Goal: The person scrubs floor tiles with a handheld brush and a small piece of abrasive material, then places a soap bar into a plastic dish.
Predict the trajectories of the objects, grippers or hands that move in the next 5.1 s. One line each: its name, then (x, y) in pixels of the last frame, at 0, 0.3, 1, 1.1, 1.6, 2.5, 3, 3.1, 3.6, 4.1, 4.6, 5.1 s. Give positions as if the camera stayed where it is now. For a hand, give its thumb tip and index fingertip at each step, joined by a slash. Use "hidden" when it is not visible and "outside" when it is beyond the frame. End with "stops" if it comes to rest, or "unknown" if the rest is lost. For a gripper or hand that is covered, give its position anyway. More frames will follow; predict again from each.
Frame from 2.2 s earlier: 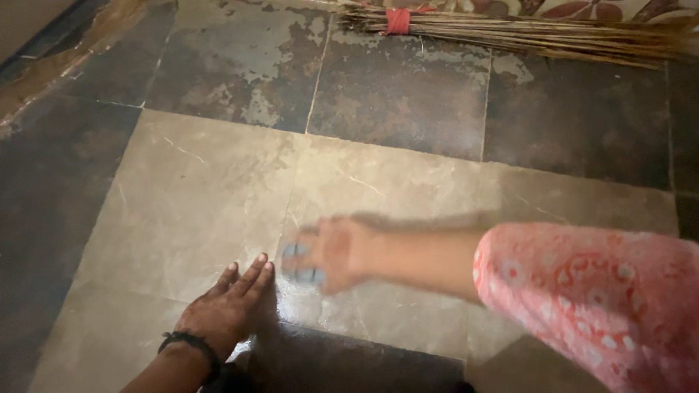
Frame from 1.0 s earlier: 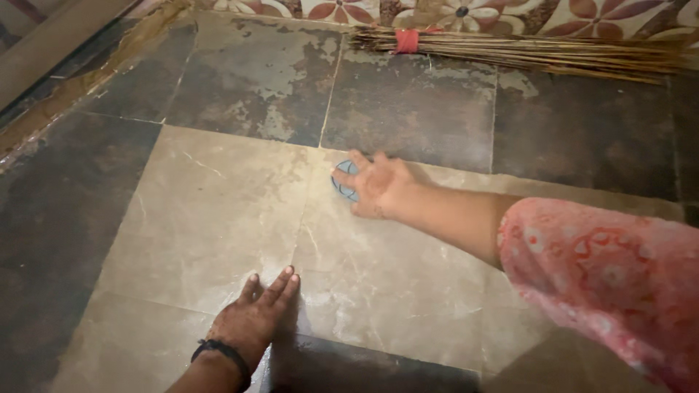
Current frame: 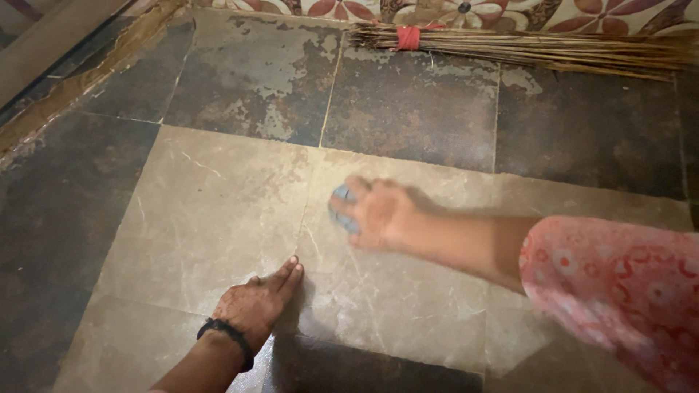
blue-gray oval scrub brush: (348, 211) (342, 279) (410, 225) (400, 252) (452, 231) (422, 235) (397, 277) (397, 275) (424, 230) (432, 223) (376, 265) (446, 213)
left hand: (268, 303)/(297, 266) (281, 291)/(302, 258) (317, 256)/(333, 230) (315, 255)/(339, 229) (311, 268)/(354, 236) (276, 304)/(334, 276) (288, 277)/(340, 272) (284, 269)/(339, 265) (289, 264)/(341, 255) (294, 259)/(347, 250) (294, 263)/(350, 252) (315, 256)/(354, 247)
right hand: (350, 237)/(336, 200) (363, 304)/(320, 269) (419, 256)/(393, 216) (415, 279)/(382, 247) (454, 265)/(435, 219) (427, 273)/(404, 225) (410, 313)/(373, 269) (412, 312)/(372, 271) (422, 265)/(408, 222) (433, 253)/(418, 211) (381, 309)/(355, 255) (436, 242)/(433, 196)

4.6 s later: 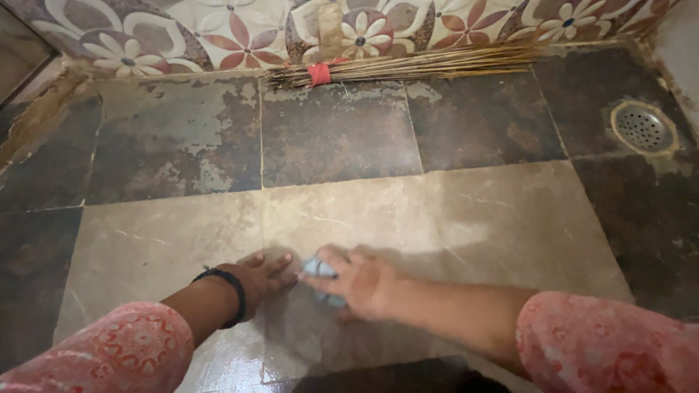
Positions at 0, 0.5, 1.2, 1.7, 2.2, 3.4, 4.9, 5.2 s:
blue-gray oval scrub brush: (324, 282) (372, 215) (385, 199) (313, 290) (364, 213) (307, 280) (365, 230) (326, 261)
left hand: (244, 306)/(298, 278) (263, 292)/(299, 272) (277, 277)/(271, 237) (263, 269)/(267, 239) (252, 274)/(278, 241) (260, 277)/(278, 241) (264, 281)/(277, 247) (300, 281)/(289, 234)
right hand: (340, 320)/(302, 279) (371, 243)/(358, 204) (374, 225)/(366, 183) (332, 330)/(296, 290) (361, 242)/(351, 202) (334, 319)/(294, 292) (341, 243)/(352, 197) (361, 251)/(337, 232)

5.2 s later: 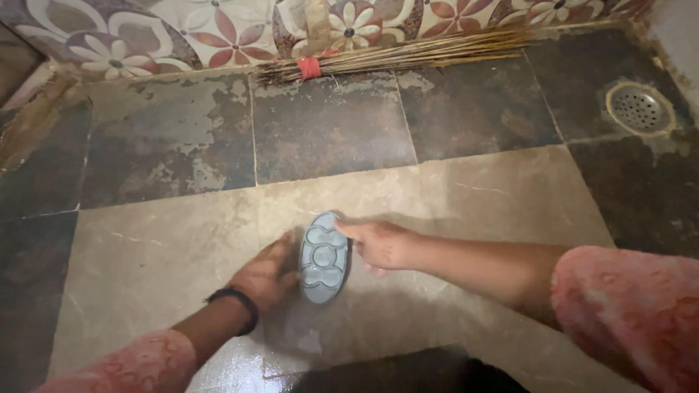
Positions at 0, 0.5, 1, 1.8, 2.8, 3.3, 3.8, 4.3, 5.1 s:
blue-gray oval scrub brush: (324, 257) (338, 240) (255, 196) (345, 173) (386, 141) (408, 139) (423, 164) (378, 140) (379, 136)
left hand: (298, 277)/(287, 231) (355, 264)/(343, 218) (278, 210)/(261, 174) (364, 188)/(356, 153) (405, 159)/(395, 126) (426, 159)/(419, 130) (445, 184)/(433, 151) (401, 153)/(387, 123) (397, 149)/(389, 119)
right hand: (358, 246)/(335, 227) (390, 244)/(364, 230) (388, 193)/(355, 187) (449, 186)/(424, 173) (477, 224)/(454, 166) (470, 209)/(456, 161) (469, 203)/(454, 162) (473, 198)/(457, 162) (471, 198)/(454, 163)

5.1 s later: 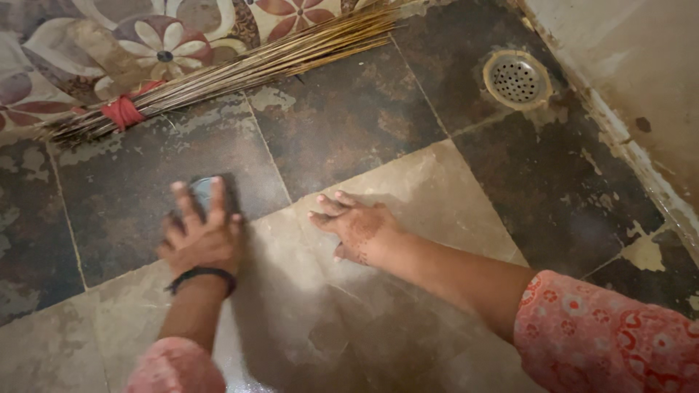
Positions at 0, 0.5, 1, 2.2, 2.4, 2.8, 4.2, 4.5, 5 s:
blue-gray oval scrub brush: (208, 206) (181, 232) (148, 228) (137, 295) (45, 378) (166, 286) (105, 308) (118, 306) (123, 306)
left hand: (237, 217)/(218, 179) (222, 238)/(190, 203) (184, 231)/(152, 197) (177, 302)/(126, 267) (100, 357)/(28, 341) (205, 288)/(152, 253) (151, 304)/(92, 276) (164, 304)/(106, 273) (167, 304)/(109, 271)
right hand: (337, 259)/(312, 216) (334, 260)/(294, 225) (299, 253)/(260, 234) (283, 291)/(220, 283) (285, 293)/(221, 282) (282, 296)/(226, 288) (278, 302)/(214, 288) (280, 303)/(215, 288) (278, 292)/(218, 284)

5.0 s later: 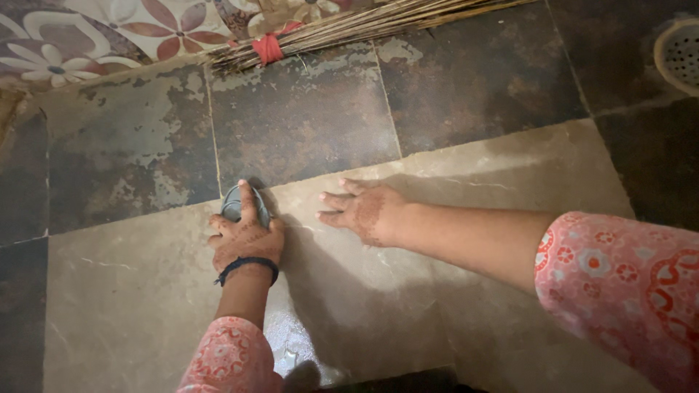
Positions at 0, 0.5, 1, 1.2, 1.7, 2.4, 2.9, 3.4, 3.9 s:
right hand: (369, 236)/(319, 216) (368, 244)/(319, 216) (367, 235)/(319, 216) (368, 228)/(320, 217) (370, 233)/(319, 217) (366, 244)/(317, 217) (371, 227)/(318, 216) (372, 245)/(318, 214) (369, 255)/(317, 215)

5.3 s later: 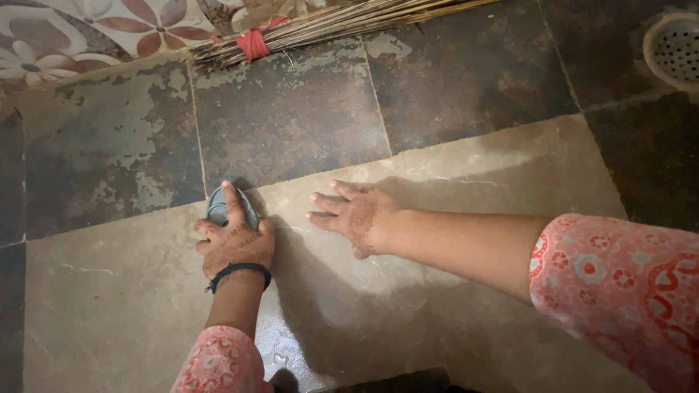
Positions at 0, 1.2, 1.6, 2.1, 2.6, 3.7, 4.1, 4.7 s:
blue-gray oval scrub brush: (232, 214) (231, 214) (232, 215) (232, 214) (232, 213) (237, 209) (239, 193) (238, 145)
left hand: (267, 222)/(224, 183) (266, 223)/(224, 185) (266, 224)/(223, 185) (266, 223)/(223, 184) (267, 223)/(224, 184) (271, 218)/(231, 178) (271, 193)/(233, 162) (271, 149)/(237, 114)
right hand: (361, 255)/(308, 215) (362, 256)/(310, 216) (362, 253)/(308, 215) (361, 255)/(307, 215) (361, 255)/(308, 214) (373, 230)/(331, 218) (377, 229)/(333, 218) (369, 211)/(325, 178)

